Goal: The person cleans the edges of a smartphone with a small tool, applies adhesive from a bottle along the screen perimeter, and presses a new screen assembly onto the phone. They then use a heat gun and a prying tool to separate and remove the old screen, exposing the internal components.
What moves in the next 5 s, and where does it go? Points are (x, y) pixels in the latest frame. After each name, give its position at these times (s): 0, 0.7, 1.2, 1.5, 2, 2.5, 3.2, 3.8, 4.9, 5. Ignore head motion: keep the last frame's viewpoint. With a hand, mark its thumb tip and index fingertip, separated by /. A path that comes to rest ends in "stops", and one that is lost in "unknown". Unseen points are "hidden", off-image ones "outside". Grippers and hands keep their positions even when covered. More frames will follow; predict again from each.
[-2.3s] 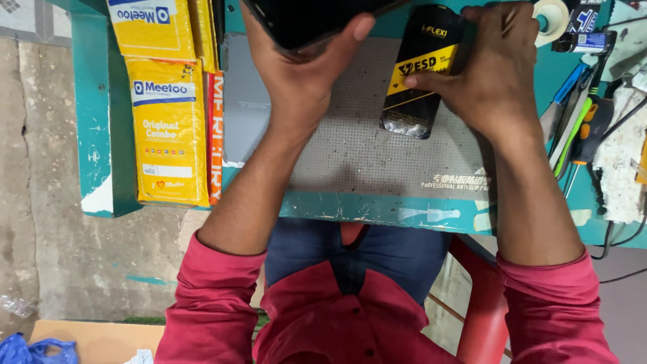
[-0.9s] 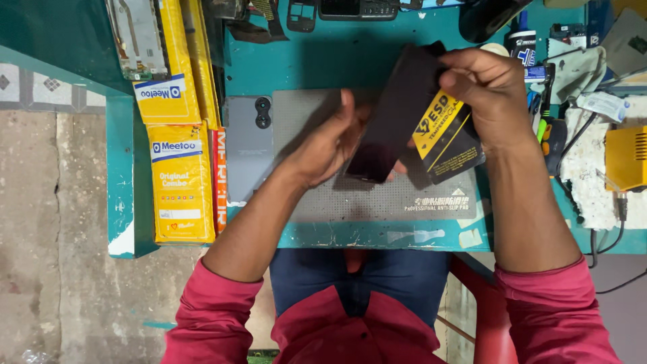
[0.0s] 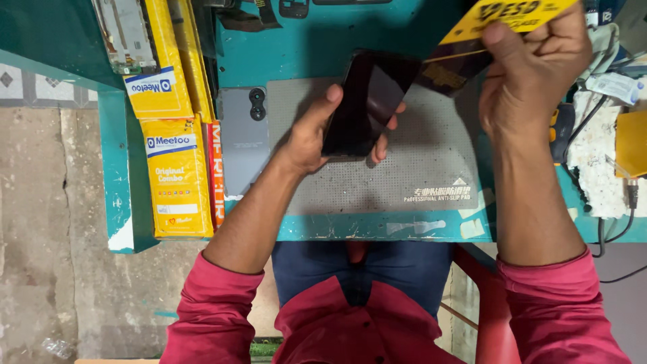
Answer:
black and yellow tempered glass card: (505, 22) (529, 21) (514, 18) (518, 29) (524, 107) (418, 36) (396, 58) (402, 57) (374, 40) (363, 34)
smartphone body frame: (366, 105) (369, 104) (371, 103) (376, 102) (377, 113) (352, 77) (335, 81) (334, 82) (305, 65) (301, 60)
phone screen panel: (370, 103) (373, 104) (375, 103) (379, 106) (381, 118) (353, 77) (337, 81) (334, 82) (305, 65) (301, 60)
left hand: (330, 87)/(396, 104) (339, 97)/(394, 99) (342, 97)/(392, 98) (346, 113)/(387, 110) (345, 135)/(378, 110) (311, 52)/(370, 63) (301, 53)/(341, 52) (300, 58)/(344, 59) (258, 45)/(309, 35) (249, 47)/(299, 30)
right hand: (492, 28)/outside (533, 32)/(570, 4) (520, 22)/outside (455, 56)/(484, 33) (426, 94)/(437, 81) (400, 87)/(401, 84) (380, 110)/(380, 103) (377, 107)/(371, 92) unknown

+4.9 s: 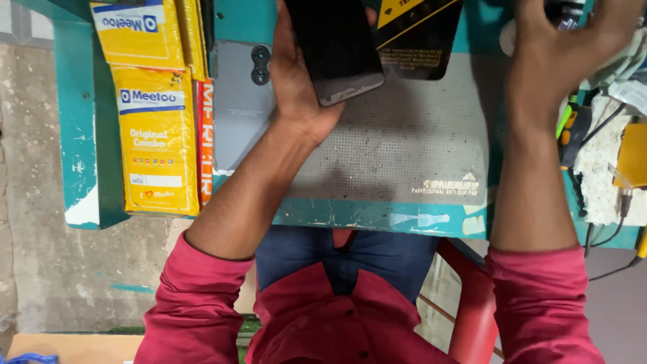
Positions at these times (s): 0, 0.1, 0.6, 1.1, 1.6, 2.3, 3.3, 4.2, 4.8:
black and yellow tempered glass card: (420, 25) (407, 16) (387, 4) (385, 8) (389, 15) (389, 18) (392, 20) stops
smartphone body frame: (334, 40) (329, 33) (304, 24) (315, 30) (321, 33) (320, 36) (323, 36) stops
phone screen panel: (334, 40) (329, 33) (304, 24) (315, 30) (321, 33) (320, 36) (323, 36) stops
dark glue cleaner bottle with white label: hidden (561, 3) (476, 52) (460, 48) (458, 53) (457, 52) (462, 52) stops
left hand: (281, 6)/(345, 4) (269, 6)/outside (235, 3)/outside (253, 8)/outside (264, 12)/outside (262, 13)/(313, 4) (268, 16)/(318, 11) (273, 16)/(330, 10) (273, 16)/(333, 9)

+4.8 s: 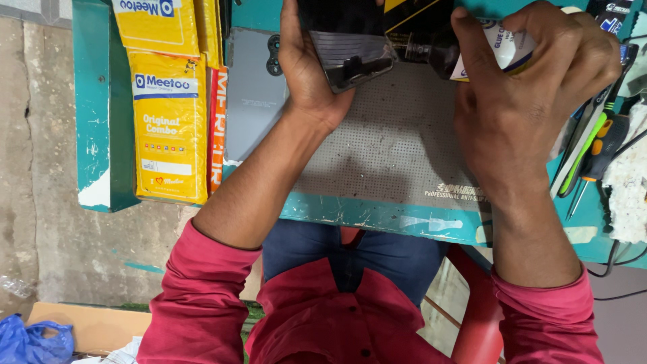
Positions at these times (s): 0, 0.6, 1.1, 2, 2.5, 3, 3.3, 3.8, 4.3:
black and yellow tempered glass card: (417, 14) (417, 17) (433, 17) (448, 1) (469, 32) (476, 51) (477, 47) (475, 53) (465, 55)
smartphone body frame: (344, 30) (339, 29) (348, 24) (346, 25) (358, 34) (360, 38) (359, 33) (370, 47) (359, 45)
phone screen panel: (344, 30) (339, 29) (348, 24) (346, 25) (358, 34) (360, 38) (359, 33) (370, 47) (359, 45)
dark glue cleaner bottle with white label: (487, 51) (497, 52) (561, 39) outside outside outside outside hidden hidden
left hand: (290, 7)/(352, 0) outside outside outside (304, 2)/(394, 14) (311, 4)/(394, 14) (314, 2)/(391, 8) (324, 2)/(403, 12) (309, 4)/(385, 11)
right hand: (504, 75)/(469, 41) (486, 95)/(478, 35) unknown

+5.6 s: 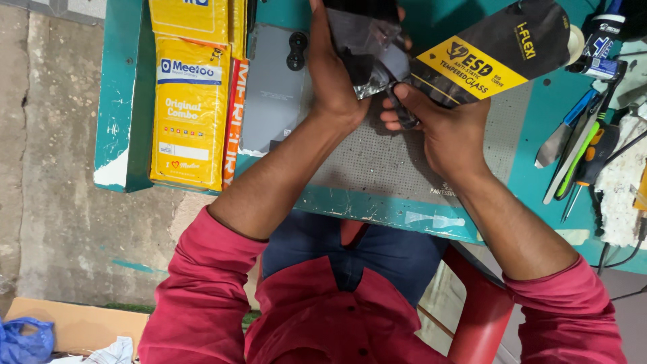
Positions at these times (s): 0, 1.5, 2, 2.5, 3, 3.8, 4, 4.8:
black and yellow tempered glass card: (480, 63) (492, 38) (490, 59) stops
smartphone body frame: (366, 38) (359, 32) (421, 51) (417, 50) (422, 51) (429, 59) (429, 59) (428, 67)
phone screen panel: (366, 38) (359, 32) (428, 51) (432, 54) (442, 57) (447, 59) (448, 59) (466, 60)
left hand: (312, 4)/(382, 5) outside (388, 34)/(436, 37) (417, 57)/(432, 22) (431, 71)/(434, 20) (439, 89)/(438, 29) (439, 87)/(437, 30) (439, 82)/(441, 18)
right hand: (402, 88)/(403, 81) (449, 78)/(452, 72) (427, 116)/(502, 22) (413, 120)/(480, 26) (420, 117)/(476, 20) (429, 125)/(454, 39) (431, 123)/(460, 44) (452, 123)/(471, 40)

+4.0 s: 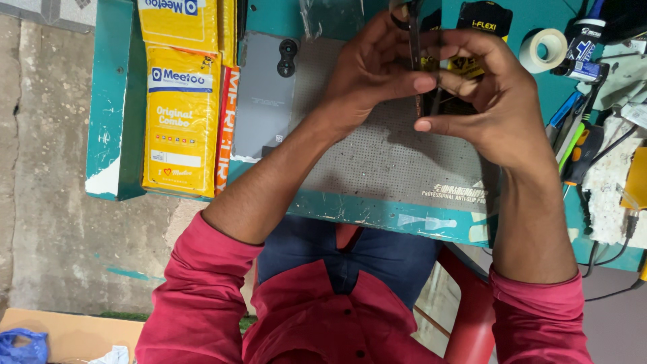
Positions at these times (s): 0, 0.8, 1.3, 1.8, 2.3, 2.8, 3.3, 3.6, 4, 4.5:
smartphone body frame: (416, 61) (415, 69) (416, 66) (416, 56) (424, 44) (432, 52) (428, 53) (424, 55) (426, 56) (421, 55)
phone screen panel: (434, 61) (451, 61) (457, 58) (465, 62) (476, 81) (484, 87) (479, 89) (481, 83) (496, 65) (509, 50)
left hand: (426, 88)/(423, 32) (426, 83)/(426, 20) (424, 82)/(423, 22) (429, 98)/(408, 9) (437, 95)/(391, 8) (440, 102)/(416, 40) (437, 104)/(414, 30) (429, 105)/(410, 27) (425, 108)/(407, 30) (431, 104)/(413, 29)
right hand: (419, 123)/(445, 46) (440, 123)/(455, 42) (452, 127)/(453, 44) (456, 130)/(450, 57) (484, 134)/(457, 77) (481, 139)/(459, 76) (471, 141)/(454, 85) (465, 143)/(452, 91) (461, 143)/(457, 75) (476, 127)/(478, 61)

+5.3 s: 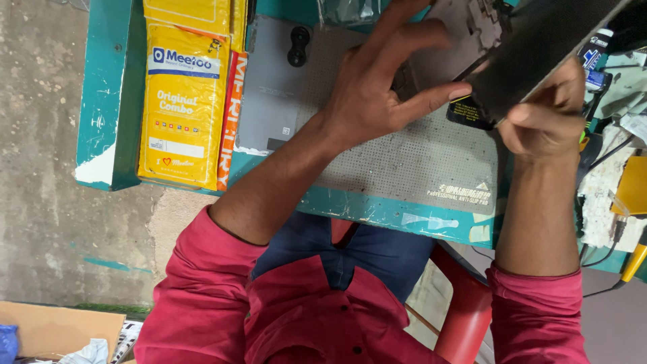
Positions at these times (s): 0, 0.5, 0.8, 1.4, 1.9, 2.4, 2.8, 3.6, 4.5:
smartphone body frame: (457, 42) (422, 52) (420, 47) (425, 65) (434, 103) (375, 147) (371, 149) (410, 157) (410, 157)
phone screen panel: (541, 45) (547, 44) (550, 62) (518, 192) (499, 184) (497, 170) (493, 168) (539, 227) (496, 186)
left hand: (459, 97)/(442, 40) (422, 63)/outside (393, 21)/outside (394, 76)/outside (420, 136)/(400, 56) (368, 175)/(346, 116) (361, 182)/(335, 112) (388, 210)/(357, 142) (469, 233)/(463, 235)
right hand: (511, 114)/(516, 47) (530, 123)/(503, 50) (554, 153)/(511, 69) (530, 247)/(549, 162) (501, 214)/(564, 167) (531, 186)/(537, 149) (542, 191)/(534, 153) (503, 191)/(585, 213) (537, 203)/(600, 198)

